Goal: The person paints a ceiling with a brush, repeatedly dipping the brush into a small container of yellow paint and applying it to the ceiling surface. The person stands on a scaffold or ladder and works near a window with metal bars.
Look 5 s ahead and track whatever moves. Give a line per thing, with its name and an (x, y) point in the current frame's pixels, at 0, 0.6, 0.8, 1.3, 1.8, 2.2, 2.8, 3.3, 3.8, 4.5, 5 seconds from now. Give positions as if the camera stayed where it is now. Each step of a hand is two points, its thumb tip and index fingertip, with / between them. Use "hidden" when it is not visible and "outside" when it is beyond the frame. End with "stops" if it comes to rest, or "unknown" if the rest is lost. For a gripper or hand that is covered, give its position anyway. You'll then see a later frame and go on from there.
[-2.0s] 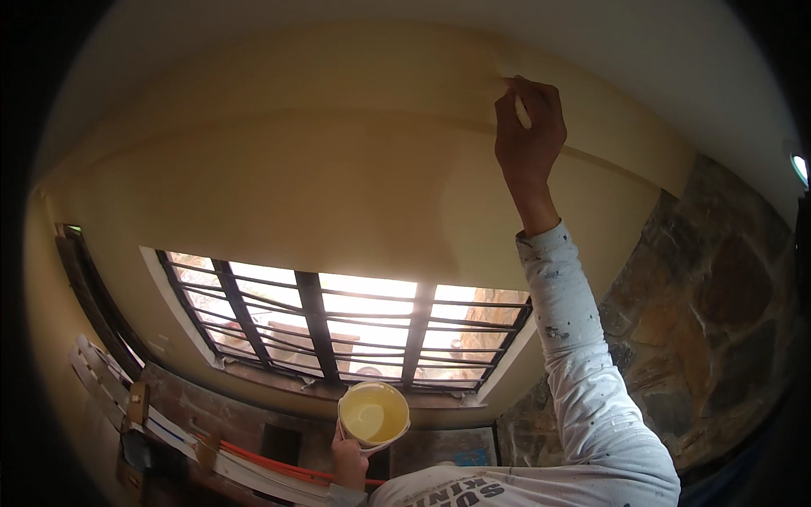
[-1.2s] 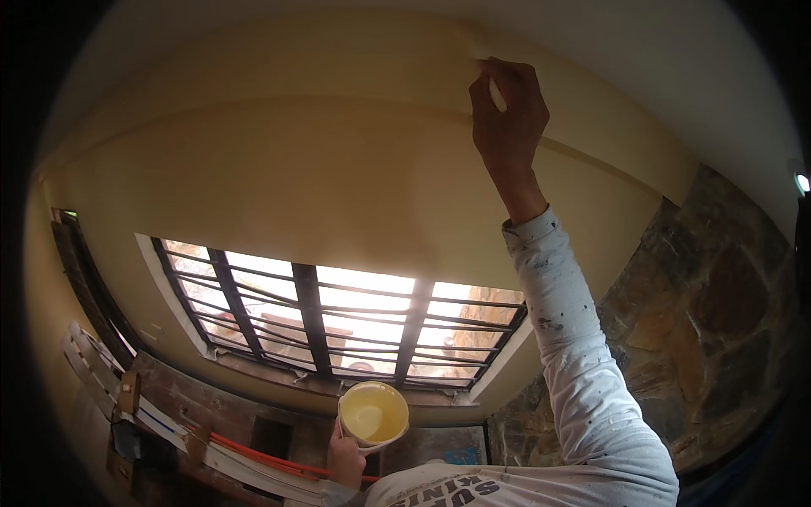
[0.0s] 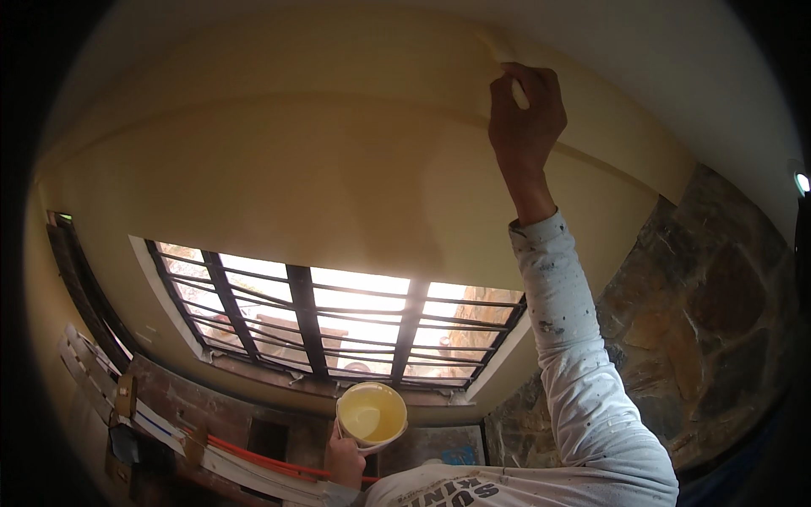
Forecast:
white-handled paintbrush: (506, 67) (543, 76) (571, 89) (553, 86) (499, 72) (519, 72) (545, 79) (573, 89) (615, 115) (603, 120) (582, 108)
small white bucket of yellow paint: (371, 417) (374, 413) (374, 416) (369, 415) (373, 415) (375, 417) (378, 414) (380, 414) (380, 413) (386, 416) (388, 415)
left hand: (354, 439)/(346, 409) (355, 435)/(349, 406) (356, 436)/(350, 407) (352, 437)/(346, 410) (358, 436)/(351, 407) (357, 438)/(351, 410) (359, 434)/(356, 407) (360, 434)/(355, 409) (358, 425)/(354, 405) (363, 422)/(362, 405) (370, 430)/(366, 405)
right hand: (503, 76)/(506, 67) (541, 86)/(543, 79) (571, 100)/(572, 91) (547, 96)/(548, 86) (498, 78)/(499, 70) (518, 82)/(518, 73) (543, 89)/(545, 81) (573, 100)/(575, 92) (615, 124)/(618, 116) (603, 132)/(602, 121) (582, 118)/(584, 108)

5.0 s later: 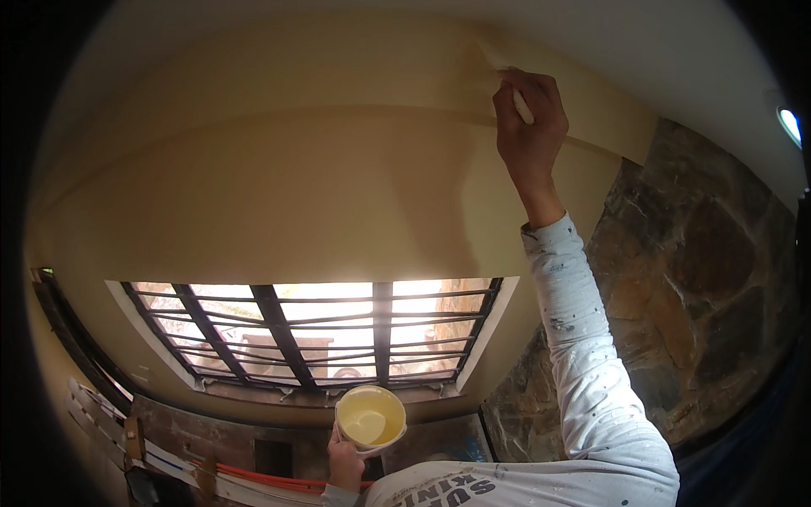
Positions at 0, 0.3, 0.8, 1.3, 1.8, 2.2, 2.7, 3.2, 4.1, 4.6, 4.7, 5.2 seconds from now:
white-handled paintbrush: (503, 76) (534, 78) (561, 86) (606, 109) (583, 103) (540, 84) (563, 89) (589, 100) (578, 106) (564, 104) (505, 91) (639, 140)
small white bucket of yellow paint: (370, 420) (372, 421) (373, 420) (376, 420) (380, 421) (379, 422) (379, 422) (380, 420) (384, 415) (380, 416) (383, 412) (387, 416)
left hand: (354, 437)/(347, 412) (355, 438)/(348, 413) (356, 437)/(348, 412) (354, 430)/(350, 413) (359, 433)/(354, 413) (363, 441)/(356, 414) (359, 436)/(354, 415) (358, 428)/(354, 411) (368, 430)/(364, 405) (362, 427)/(358, 402) (364, 425)/(361, 400) (369, 429)/(367, 405)
right hand: (506, 87)/(505, 75) (535, 91)/(536, 81) (562, 99)/(563, 90) (607, 118)/(607, 109) (583, 114)/(582, 103) (541, 96)/(540, 85) (564, 101)/(565, 91) (590, 112)/(590, 103) (587, 114)/(586, 107) (559, 110)/(565, 103) (500, 100)/(506, 93) (645, 140)/(643, 137)

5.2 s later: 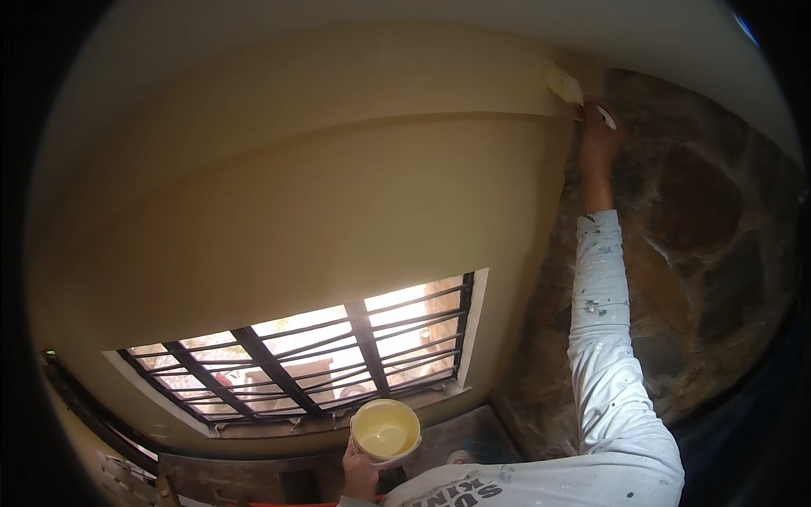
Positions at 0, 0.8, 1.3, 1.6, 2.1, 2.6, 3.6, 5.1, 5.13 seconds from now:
white-handled paintbrush: (580, 99) (537, 77) (525, 73) (514, 73) (534, 72) (550, 77) (596, 93) (583, 96) (579, 95)
left hand: (370, 447)/(363, 424) (380, 446)/(373, 423) (381, 449)/(371, 420) (384, 448)/(374, 418) (383, 446)/(374, 420) (382, 448)/(373, 419) (387, 441)/(379, 418) (390, 452)/(384, 424) (390, 450)/(384, 422)
right hand: (586, 97)/(584, 95) (542, 92)/(539, 78) (530, 90)/(526, 76) (518, 84)/(514, 72) (539, 86)/(536, 74) (554, 88)/(551, 77) (599, 97)/(598, 92) (591, 107)/(589, 99) (589, 104)/(588, 96)

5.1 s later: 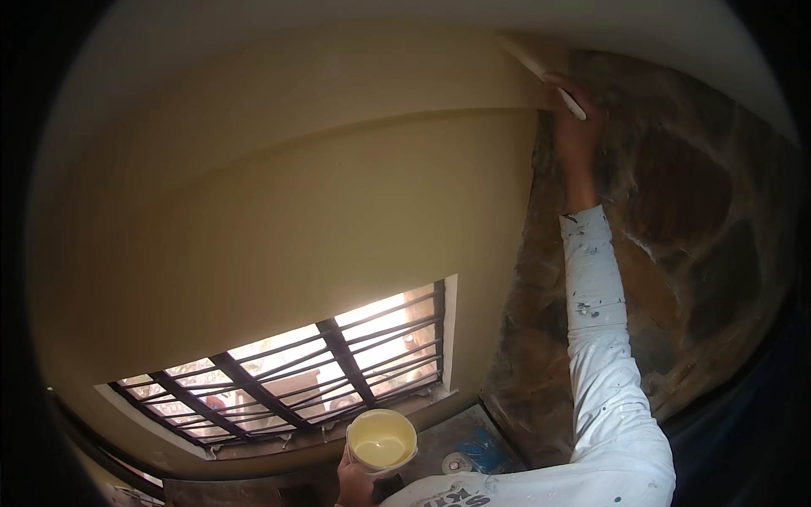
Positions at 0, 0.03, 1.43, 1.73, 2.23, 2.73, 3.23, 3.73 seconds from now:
white-handled paintbrush: (546, 77) (541, 77) (557, 70) (573, 74) (515, 87) (421, 393) (414, 408) (461, 368)
small white bucket of yellow paint: (381, 442) (382, 441) (385, 436) (385, 437) (394, 426) (389, 409) (379, 409) (362, 413)
left hand: (373, 463)/(364, 435) (373, 461)/(364, 434) (373, 459)/(365, 429) (372, 458)/(365, 429) (378, 449)/(373, 416) (368, 426)/(365, 401) (354, 422)/(357, 405) (343, 424)/(340, 405)
right hand: (556, 88)/(554, 80) (553, 86)/(551, 77) (561, 78)/(558, 71) (575, 80)/(573, 72) (527, 95)/(526, 89) (438, 397)/(424, 393) (436, 418)/(423, 413) (477, 370)/(471, 367)

